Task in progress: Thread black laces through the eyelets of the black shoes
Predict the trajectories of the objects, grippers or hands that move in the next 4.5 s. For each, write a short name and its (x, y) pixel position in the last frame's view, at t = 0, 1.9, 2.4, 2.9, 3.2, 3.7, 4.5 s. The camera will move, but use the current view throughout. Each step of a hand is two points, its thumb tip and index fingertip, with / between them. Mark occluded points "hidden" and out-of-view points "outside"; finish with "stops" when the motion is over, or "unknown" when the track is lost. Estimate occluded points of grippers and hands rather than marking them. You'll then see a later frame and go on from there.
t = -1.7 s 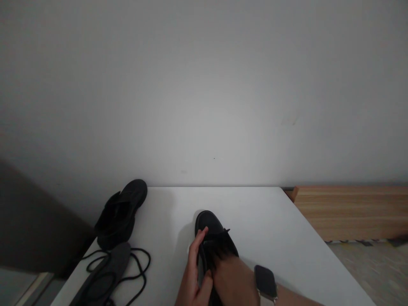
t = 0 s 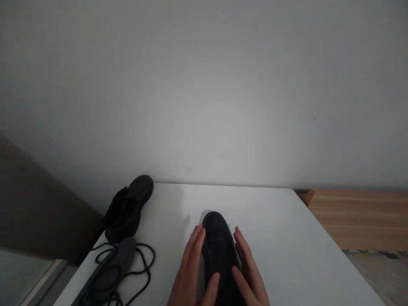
black shoelace: hidden outside (190, 225) (205, 211) (209, 216) (206, 211) (201, 210)
black shoe: (221, 259) (214, 251) stops
left hand: (210, 271)/(210, 238) (113, 294)/(127, 294) outside (72, 197)/(63, 193) (119, 180)/(115, 177) (111, 191)/(105, 190) (143, 209)/(145, 206)
right hand: (238, 265)/(238, 237) outside/(110, 283) unknown

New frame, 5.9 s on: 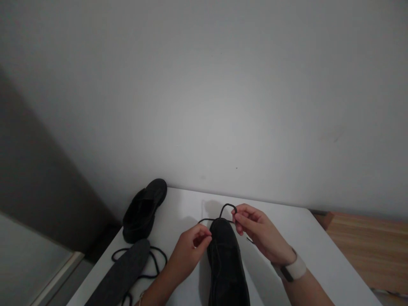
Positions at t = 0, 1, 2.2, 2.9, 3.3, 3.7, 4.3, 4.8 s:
black shoelace: (221, 216) (227, 216) (213, 221) (213, 221) (213, 221) (213, 220) (213, 221) (220, 261)
black shoe: (227, 263) (227, 263) (232, 269) (232, 271) (232, 271) (232, 271) (231, 272) (227, 267)
left hand: (212, 238)/(213, 239) (161, 185)/(162, 179) (228, 251)/(237, 249) (231, 251)/(239, 253) (231, 249)/(240, 253) (231, 249)/(240, 253) (228, 248)/(234, 250) (207, 273)/(212, 278)
right hand: (235, 215)/(232, 215) (311, 244)/(316, 240) (240, 248)/(244, 252) (248, 247)/(245, 245) (247, 244)/(245, 243) (242, 244)/(243, 243) (239, 261)/(244, 242) (238, 266)/(238, 241)

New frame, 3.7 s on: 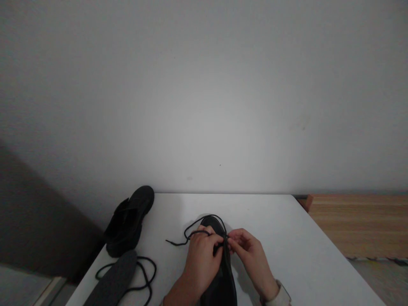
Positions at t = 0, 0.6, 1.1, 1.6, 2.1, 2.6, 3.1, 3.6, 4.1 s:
black shoelace: (199, 220) (199, 220) (200, 260) (184, 241) (172, 256) (149, 262) (153, 237) (178, 249) (155, 253)
black shoe: (222, 267) (220, 268) (214, 264) (214, 265) (214, 265) (214, 265) (213, 271) (214, 263) (216, 263)
left hand: (219, 246)/(227, 248) (214, 245)/(220, 246) (187, 274)/(190, 278) (111, 232)/(116, 222) (69, 228)/(39, 217) (130, 228)/(113, 190) (77, 204)/(81, 189) (170, 231)/(177, 232) (193, 244)/(199, 244)
right hand: (226, 239)/(229, 238) (225, 256)/(230, 236) (222, 262)/(221, 237) (280, 239)/(263, 238) (239, 247)/(236, 238) (171, 270)/(168, 228) (190, 231)/(186, 237) (203, 253)/(205, 247) (211, 261)/(208, 258)

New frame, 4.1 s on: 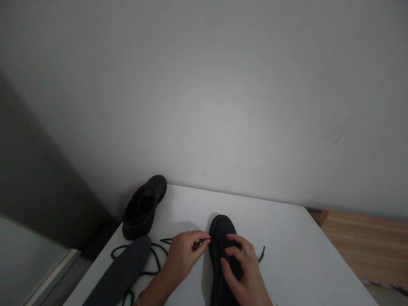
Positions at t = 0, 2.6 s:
black shoelace: (170, 242) (225, 242)
right hand: (225, 259)/(222, 256) (268, 249)/(266, 255)

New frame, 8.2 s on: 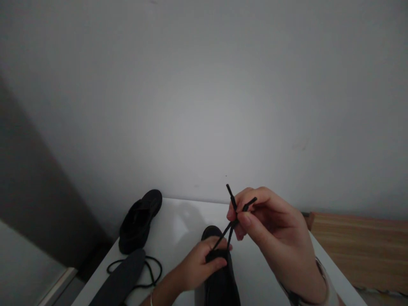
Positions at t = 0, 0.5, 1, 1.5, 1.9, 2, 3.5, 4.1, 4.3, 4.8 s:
black shoelace: (229, 231) (230, 224) (234, 202) (237, 215) (225, 234) (223, 235) (217, 244) stops
left hand: (230, 259)/(232, 246) (223, 235)/(229, 250) (227, 232)/(224, 212) (241, 192)/(243, 190) (183, 167)/(184, 168) (171, 169)/(170, 171) (194, 257)/(203, 258) (199, 255)/(207, 257) (198, 257)/(209, 253) (213, 270)/(213, 248)
right hand: (239, 210)/(238, 213) (241, 209)/(239, 211) (236, 193)/(238, 195) (233, 194)/(237, 194) (273, 186)/(273, 186) (278, 190)/(280, 187) (235, 256)/(234, 261) (234, 257)/(229, 259) (233, 260)/(224, 258) (231, 275)/(223, 249)

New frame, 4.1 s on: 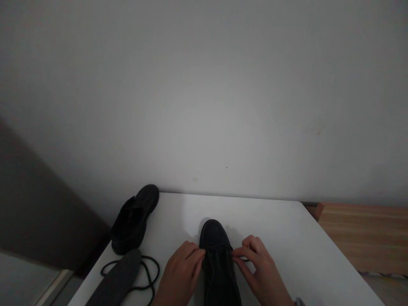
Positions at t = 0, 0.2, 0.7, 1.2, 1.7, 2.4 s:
left hand: (197, 256)/(207, 257) (196, 259)/(209, 254) (213, 272)/(213, 248) (195, 264)/(203, 253) (199, 260)/(205, 260) (208, 260)/(216, 263)
right hand: (236, 256)/(231, 258) (235, 261)/(226, 258) (232, 275)/(224, 247) (243, 266)/(233, 249) (240, 266)/(230, 259) (236, 258)/(230, 261)

